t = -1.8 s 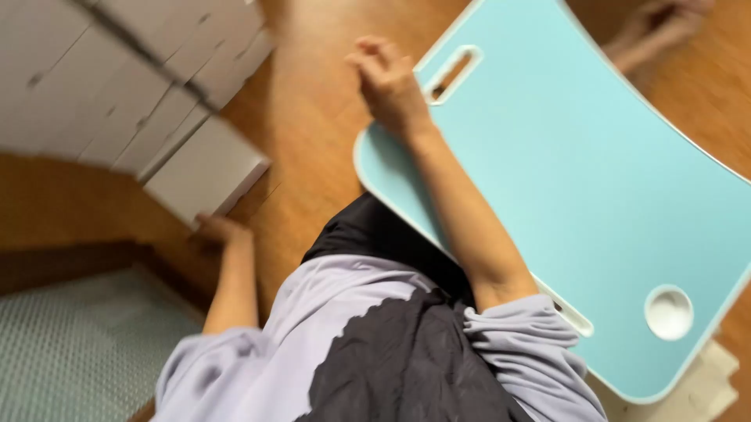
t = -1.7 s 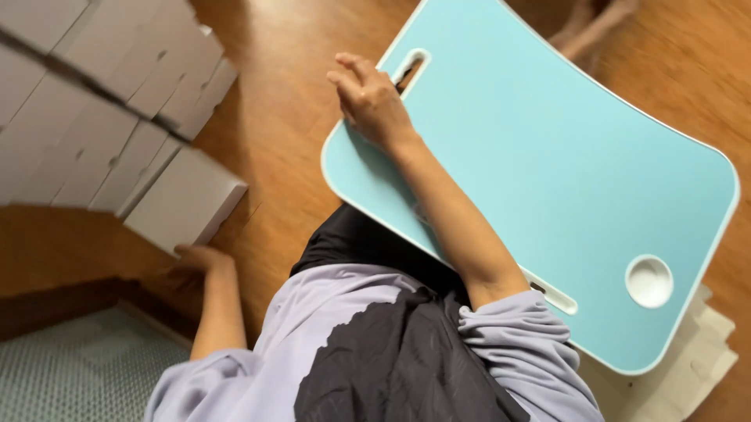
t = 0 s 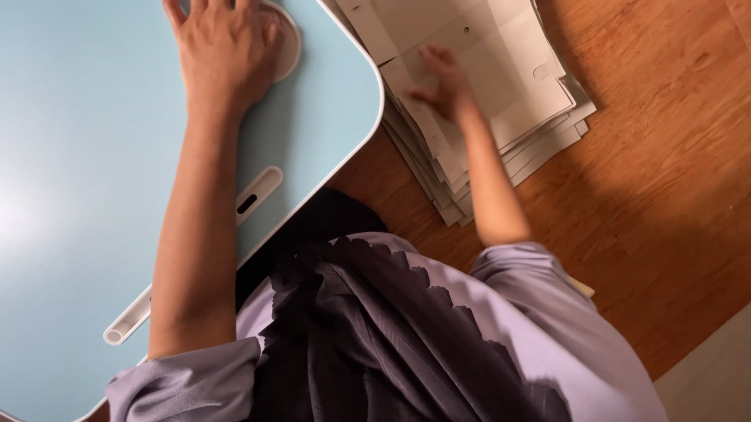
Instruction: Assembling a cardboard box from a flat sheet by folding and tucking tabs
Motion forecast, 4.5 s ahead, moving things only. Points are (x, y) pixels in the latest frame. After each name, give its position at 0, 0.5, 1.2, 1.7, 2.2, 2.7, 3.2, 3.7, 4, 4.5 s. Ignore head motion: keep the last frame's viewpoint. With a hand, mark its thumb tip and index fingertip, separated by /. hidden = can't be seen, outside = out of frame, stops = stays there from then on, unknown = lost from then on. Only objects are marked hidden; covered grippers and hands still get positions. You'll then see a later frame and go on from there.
white and tan cardboard box blank: (464, 59) (460, 61) (439, 23) outside (21, 297) (67, 220) outside (3, 262) (10, 258) (18, 243)
left hand: (265, 14)/(250, 6) (258, 17)/(240, 22) (256, 21)/(239, 3) (47, 92)/(59, 4) outside (197, 356)/(139, 331) (124, 371)/(128, 375) (196, 346)/(132, 331) (216, 343)/(133, 321) (195, 335)/(114, 327)
right hand: (405, 89)/(422, 45) (442, 80)/(433, 83) (467, 69)/(467, 80) (222, 93)/(243, 105) (95, 322)/(57, 273) (295, 278)/(208, 241) (216, 264)/(199, 258) (179, 273)/(141, 265) (216, 351)/(137, 305) (211, 347)/(137, 305)

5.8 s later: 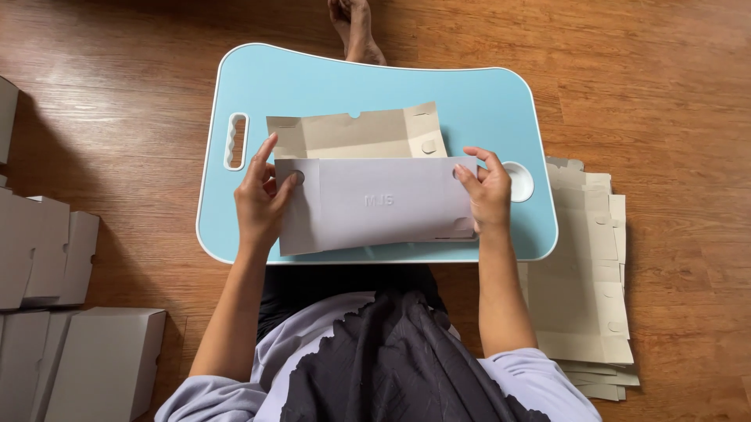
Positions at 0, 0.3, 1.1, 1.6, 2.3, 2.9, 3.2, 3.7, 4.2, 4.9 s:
white and tan cardboard box blank: (370, 182) (365, 187) (362, 186) (368, 184) (376, 191) (380, 188) (381, 190) (377, 185) (372, 159) (374, 158)
left hand: (291, 179)/(270, 139) (305, 194)/(310, 154) (387, 235)/(376, 201) (396, 232)/(391, 192) (401, 217)/(396, 181) (341, 179)/(347, 165) (369, 179)/(374, 156) (381, 178)/(359, 139) (354, 142)/(346, 113) (338, 133)/(320, 105)
right hand: (460, 169)/(468, 153) (446, 173)/(453, 153) (353, 210)/(351, 173) (385, 129)/(391, 101) (422, 146)/(416, 147) (388, 166)/(390, 152) (389, 166)/(390, 151) (388, 158)/(387, 146) (355, 140)/(365, 112) (357, 137)/(362, 109)

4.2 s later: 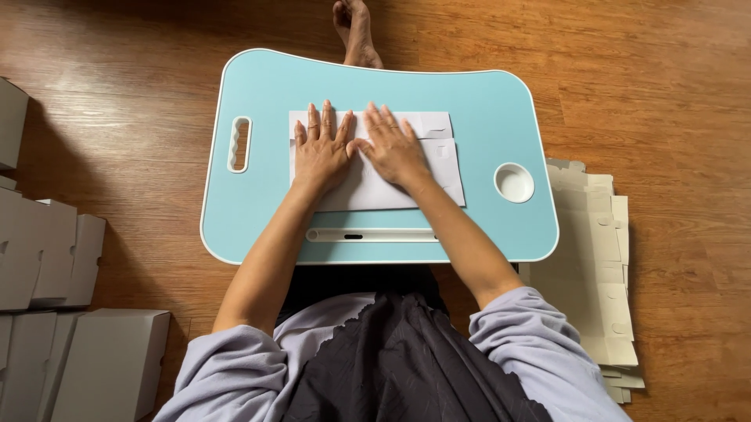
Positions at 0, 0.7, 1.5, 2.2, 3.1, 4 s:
left hand: (356, 143)/(348, 115) (341, 135)/(323, 108) (382, 145)/(376, 117) (344, 131)/(332, 105) (331, 126)/(317, 100) (336, 204)/(316, 142)
right hand: (357, 142)/(367, 114) (359, 138)/(364, 111) (403, 127)/(415, 104) (378, 133)/(381, 107) (406, 128)/(420, 105) (428, 133)/(443, 108)

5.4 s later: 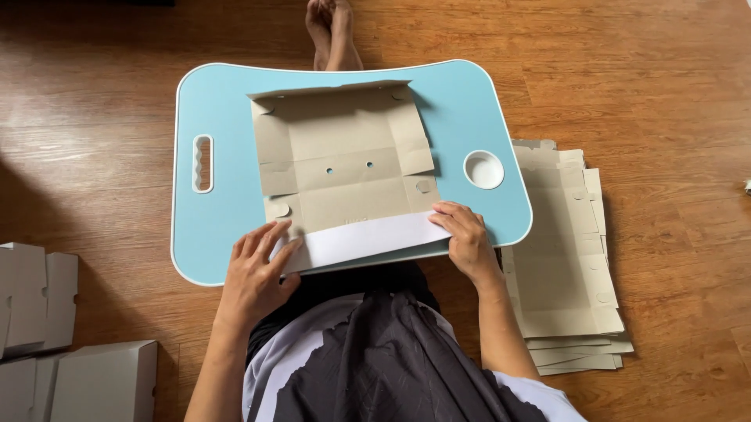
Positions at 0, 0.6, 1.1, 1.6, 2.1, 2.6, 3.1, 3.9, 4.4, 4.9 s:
white and tan cardboard box blank: (349, 173) (356, 165) (355, 165) (349, 161) (350, 167) (352, 161) (351, 159) (346, 147) (339, 148) (338, 148)
left hand: (295, 266)/(298, 244) (337, 241)/(333, 207) (331, 246)/(325, 214) (288, 258)/(294, 229) (288, 261)/(296, 275) (315, 250)/(302, 226) (325, 263)/(327, 249) (364, 280)/(383, 236) (357, 266)/(379, 233) (353, 265)/(378, 234)
right hand: (457, 224)/(432, 224) (344, 264)/(347, 220) (424, 231)/(438, 199) (440, 228)/(445, 200) (439, 235)/(438, 232) (392, 263)/(383, 243) (390, 263)/(382, 242) (379, 257)/(382, 237) (386, 234)/(387, 208) (417, 188)/(419, 162)

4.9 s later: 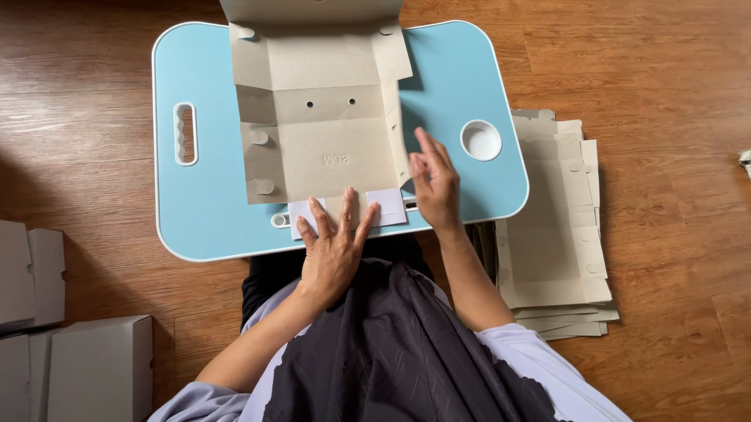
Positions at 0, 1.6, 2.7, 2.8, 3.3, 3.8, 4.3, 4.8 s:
left hand: (349, 239)/(374, 207) (75, 238)/(50, 235) (18, 233)/(17, 217) (26, 252)/(4, 241) (306, 191)/(280, 150) (308, 190)/(251, 136) (290, 180)/(283, 132) (350, 192)/(319, 151)
right hand: (414, 158)/(417, 130) (365, 166)/(368, 158) (367, 167)/(369, 158) (364, 167)/(367, 156) (365, 169)/(368, 159) (364, 191)/(368, 149) (362, 237)/(360, 215) (410, 237)/(414, 239)

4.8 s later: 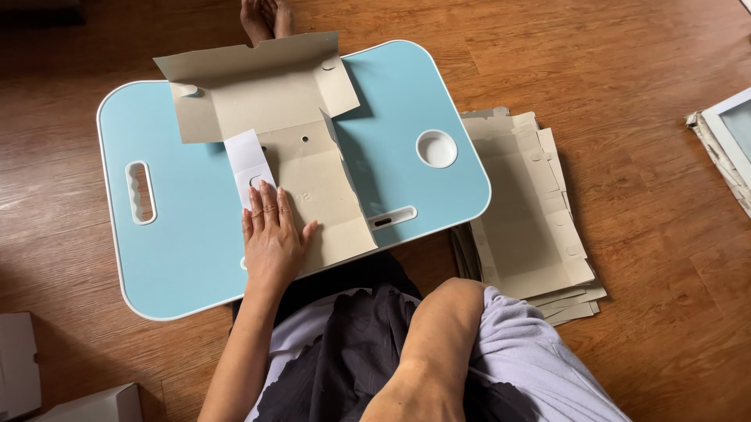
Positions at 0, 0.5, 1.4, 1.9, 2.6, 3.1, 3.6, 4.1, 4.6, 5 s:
white and tan cardboard box blank: (284, 150) (283, 152) (265, 149) (265, 150) (274, 152) (277, 152) (277, 152) (275, 154) (294, 182) (297, 186)
left hand: (316, 225)/(279, 190) (278, 210)/(274, 193) (273, 232)/(277, 223) (269, 233)/(275, 216) (268, 238)/(282, 213) (278, 234)/(284, 217) (226, 177)/(166, 158) (320, 193)/(305, 151) (336, 227)/(320, 183) (294, 197)/(279, 155)
right hand: (373, 263)/(378, 264) (371, 417)/(402, 410) (256, 198)/(241, 155) (349, 414)/outside outside/(359, 395) (304, 156)/(307, 120) (294, 177)/(301, 138) (315, 146)/(304, 137) (339, 90)/(328, 78) (312, 119)/(306, 110)

